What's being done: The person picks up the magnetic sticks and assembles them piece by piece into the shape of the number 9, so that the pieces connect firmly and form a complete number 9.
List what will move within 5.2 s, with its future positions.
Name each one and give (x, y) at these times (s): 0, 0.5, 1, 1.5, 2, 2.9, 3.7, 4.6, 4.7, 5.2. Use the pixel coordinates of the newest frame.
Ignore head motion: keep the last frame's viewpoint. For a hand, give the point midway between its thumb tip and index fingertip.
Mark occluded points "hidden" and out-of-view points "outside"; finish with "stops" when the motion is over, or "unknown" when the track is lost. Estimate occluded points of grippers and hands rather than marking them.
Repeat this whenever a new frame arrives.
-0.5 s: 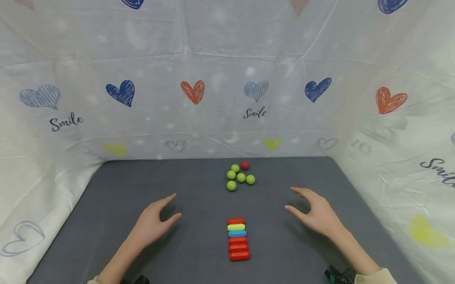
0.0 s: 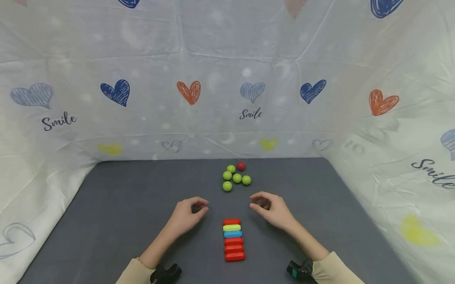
red magnetic stick: (232, 222) (231, 222) (232, 222) (232, 218) (231, 202) stops
green magnetic ball: (246, 181) (246, 181) (246, 181) (246, 181) (246, 181) (246, 181) (246, 181) (247, 180) (247, 181) (247, 199)
left hand: (207, 208) (225, 220) (225, 224) (226, 218) (224, 203) stops
right hand: (249, 204) (234, 220) (234, 222) (234, 218) (232, 204) (240, 191) (244, 179) (243, 181) (243, 182) (243, 199)

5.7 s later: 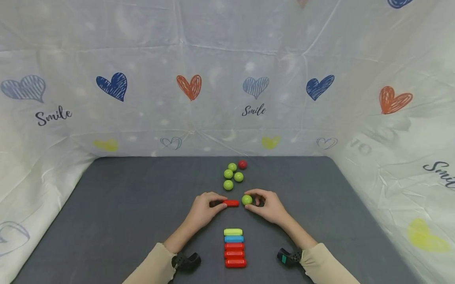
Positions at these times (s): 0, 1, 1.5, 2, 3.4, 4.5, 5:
green magnetic ball: (228, 185) (228, 185) (228, 185) (228, 185) (228, 185) (214, 203) (214, 203)
left hand: (226, 203) (226, 202) (227, 202) (226, 202) (228, 185) (215, 204) (215, 204)

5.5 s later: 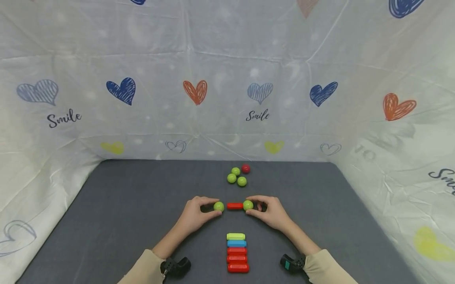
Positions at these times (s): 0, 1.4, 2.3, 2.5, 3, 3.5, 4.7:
yellow magnetic stick: (236, 236) (236, 236) (236, 236) (236, 236) (236, 235) (234, 228) (216, 209)
left hand: (219, 207) (221, 204) (227, 213) (233, 231) (235, 238) (233, 231) (216, 214)

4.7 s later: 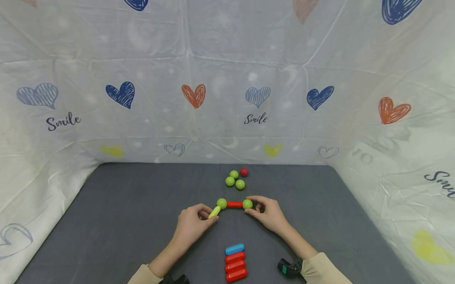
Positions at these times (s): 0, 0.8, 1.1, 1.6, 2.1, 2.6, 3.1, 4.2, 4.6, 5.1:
yellow magnetic stick: (214, 212) (222, 214) stops
left hand: (214, 217) (223, 221) (227, 222) (227, 207) (226, 206) (226, 206) (225, 206) (224, 202) stops
right hand: (244, 206) (245, 204) (245, 204) (245, 204) (245, 204) (245, 204) (245, 204) (246, 202) (246, 187) (238, 183)

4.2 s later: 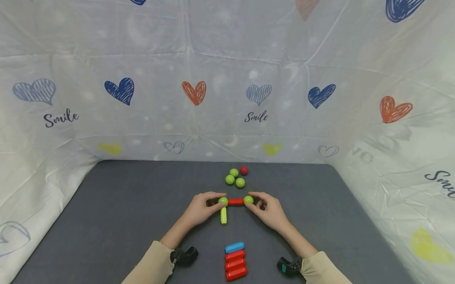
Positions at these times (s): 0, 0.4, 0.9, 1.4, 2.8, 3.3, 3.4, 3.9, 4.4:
green magnetic ball: (240, 183) (240, 183) (240, 182) (242, 182) (233, 231) (230, 236) (229, 236) (226, 233) (226, 231)
right hand: (246, 200) (246, 185) (238, 181) (240, 182) (232, 231) (229, 237) (229, 237) (225, 234) (224, 232)

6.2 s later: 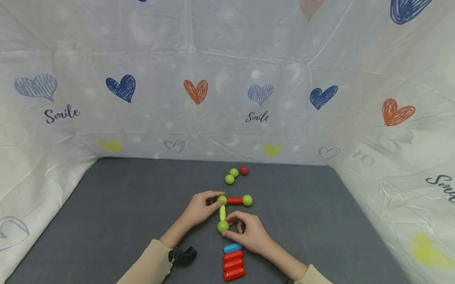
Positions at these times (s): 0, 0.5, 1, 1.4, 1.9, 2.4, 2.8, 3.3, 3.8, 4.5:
blue magnetic stick: (232, 248) (232, 248) (232, 248) (232, 248) (232, 248) (233, 247) (233, 247) (234, 246) (242, 228) (241, 230)
right hand: (221, 229) (221, 228) (222, 228) (225, 225) (235, 236) (236, 246) (235, 248) (237, 246) (243, 230) (243, 231)

